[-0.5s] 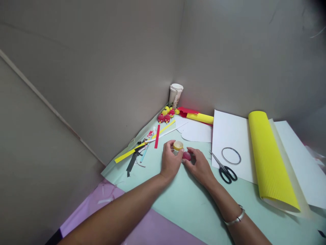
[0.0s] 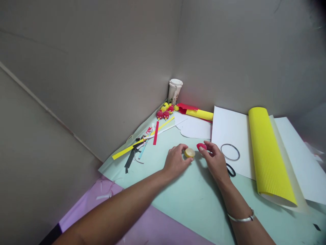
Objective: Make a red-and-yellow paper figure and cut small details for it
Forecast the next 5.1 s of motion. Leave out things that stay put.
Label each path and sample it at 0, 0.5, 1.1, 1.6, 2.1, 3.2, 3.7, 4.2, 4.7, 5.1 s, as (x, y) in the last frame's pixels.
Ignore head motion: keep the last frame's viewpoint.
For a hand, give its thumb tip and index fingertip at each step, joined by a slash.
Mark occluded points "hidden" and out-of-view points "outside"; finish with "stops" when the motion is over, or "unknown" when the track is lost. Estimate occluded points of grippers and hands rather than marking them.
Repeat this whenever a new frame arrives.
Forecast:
yellow paper dome: (190, 154) (189, 155) (188, 157) (188, 158) (187, 157) (186, 158) (186, 153) (186, 147) (183, 143) (178, 140)
red paper dome: (202, 146) (198, 148) (191, 151) (190, 152) (190, 152) (187, 152) (188, 152) (199, 145) (195, 149) (184, 147)
left hand: (192, 159)/(189, 150) (192, 160)/(189, 152) (190, 159)/(190, 150) (191, 159)/(188, 148) (189, 158)/(188, 148) (189, 158)/(188, 149) (187, 159)/(188, 149) (191, 153)/(186, 145) (184, 141)/(183, 142) (180, 138)/(180, 141)
right hand: (201, 147)/(204, 142) (197, 149)/(200, 143) (191, 154)/(192, 147) (194, 151)/(192, 146) (190, 154)/(192, 146) (189, 156)/(191, 146) (189, 157)/(188, 148) (201, 147)/(199, 144) (195, 151)/(197, 145) (194, 153)/(194, 147)

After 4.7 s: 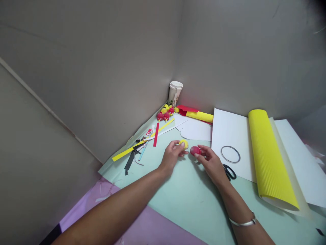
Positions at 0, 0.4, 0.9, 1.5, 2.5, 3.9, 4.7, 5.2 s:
yellow paper dome: (183, 144) (179, 141) (189, 147) (194, 151) (202, 149) (192, 154) stops
red paper dome: (195, 150) (185, 149) (182, 150) (185, 150) (190, 153) (188, 159) stops
left hand: (185, 143)/(183, 144) (180, 140)/(180, 143) (193, 153)/(186, 141) (197, 159)/(192, 145) (192, 159)/(190, 150) (193, 160)/(190, 155) stops
right hand: (195, 153)/(198, 147) (194, 155)/(194, 149) (199, 151)/(194, 146) (199, 151)/(194, 147) (204, 151)/(203, 145) (193, 157)/(193, 150) (193, 157)/(193, 149) (197, 154)/(195, 149)

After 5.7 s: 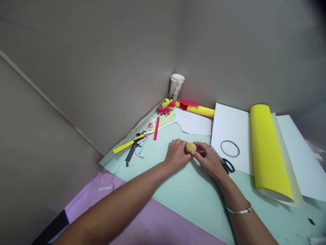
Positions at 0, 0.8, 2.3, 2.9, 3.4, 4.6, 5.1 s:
yellow paper dome: (191, 147) (191, 147) (192, 148) (192, 148) (192, 148) (199, 144) (197, 146)
red paper dome: (187, 151) (187, 151) (187, 150) (187, 150) (187, 151) (185, 135) (183, 134)
left hand: (192, 152)/(188, 147) (191, 153)/(188, 147) (191, 153)/(188, 147) (191, 153)/(189, 147) (192, 154)/(189, 146) (185, 134)/(188, 137) (182, 131)/(186, 136)
right hand: (193, 151)/(193, 144) (192, 152)/(192, 144) (191, 152)/(192, 144) (191, 153)/(192, 144) (192, 153)/(193, 143) (201, 145)/(197, 142) (201, 144)/(195, 145)

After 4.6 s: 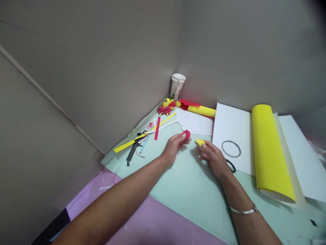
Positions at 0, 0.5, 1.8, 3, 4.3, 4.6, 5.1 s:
yellow paper dome: (200, 144) (198, 146) (193, 150) (192, 153) stops
left hand: (186, 134)/(189, 137) (183, 131)/(187, 136) (186, 134)/(188, 138) (192, 138)/(191, 141) stops
right hand: (202, 145)/(198, 142) (202, 144)/(196, 145) (192, 153)/(191, 152) (193, 157)/(191, 155) stops

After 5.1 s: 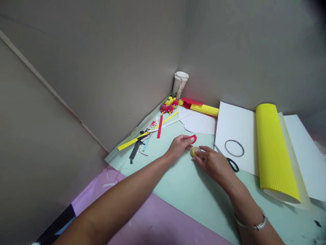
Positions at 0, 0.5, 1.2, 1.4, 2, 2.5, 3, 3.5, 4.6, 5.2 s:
left hand: (197, 138)/(194, 140) (196, 138)/(194, 140) (194, 137)/(193, 138) (196, 139)/(193, 134) (203, 148)/(200, 135) (201, 147)/(198, 136) (194, 138)/(191, 134) stops
right hand: (196, 157)/(194, 154) (195, 157)/(193, 153) (199, 153)/(198, 149) (203, 146)/(202, 140) (206, 141)/(197, 139) (206, 141)/(201, 139) (198, 162)/(196, 152) (197, 162)/(195, 152) stops

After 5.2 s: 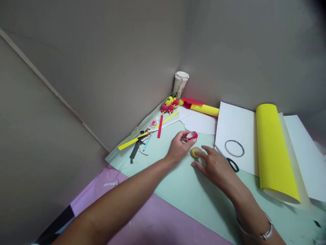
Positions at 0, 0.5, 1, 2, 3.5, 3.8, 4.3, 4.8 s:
red paper dome: (192, 136) (192, 136) (199, 139) (213, 140) (199, 149) stops
left hand: (196, 140)/(193, 134) (196, 139)/(193, 134) (201, 144)/(199, 137) (194, 149)/(198, 140) (193, 151)/(193, 141) stops
right hand: (196, 162)/(195, 153) (197, 159)/(196, 151) (199, 149)/(201, 136) (217, 142)/(211, 137) (198, 153)/(198, 146) stops

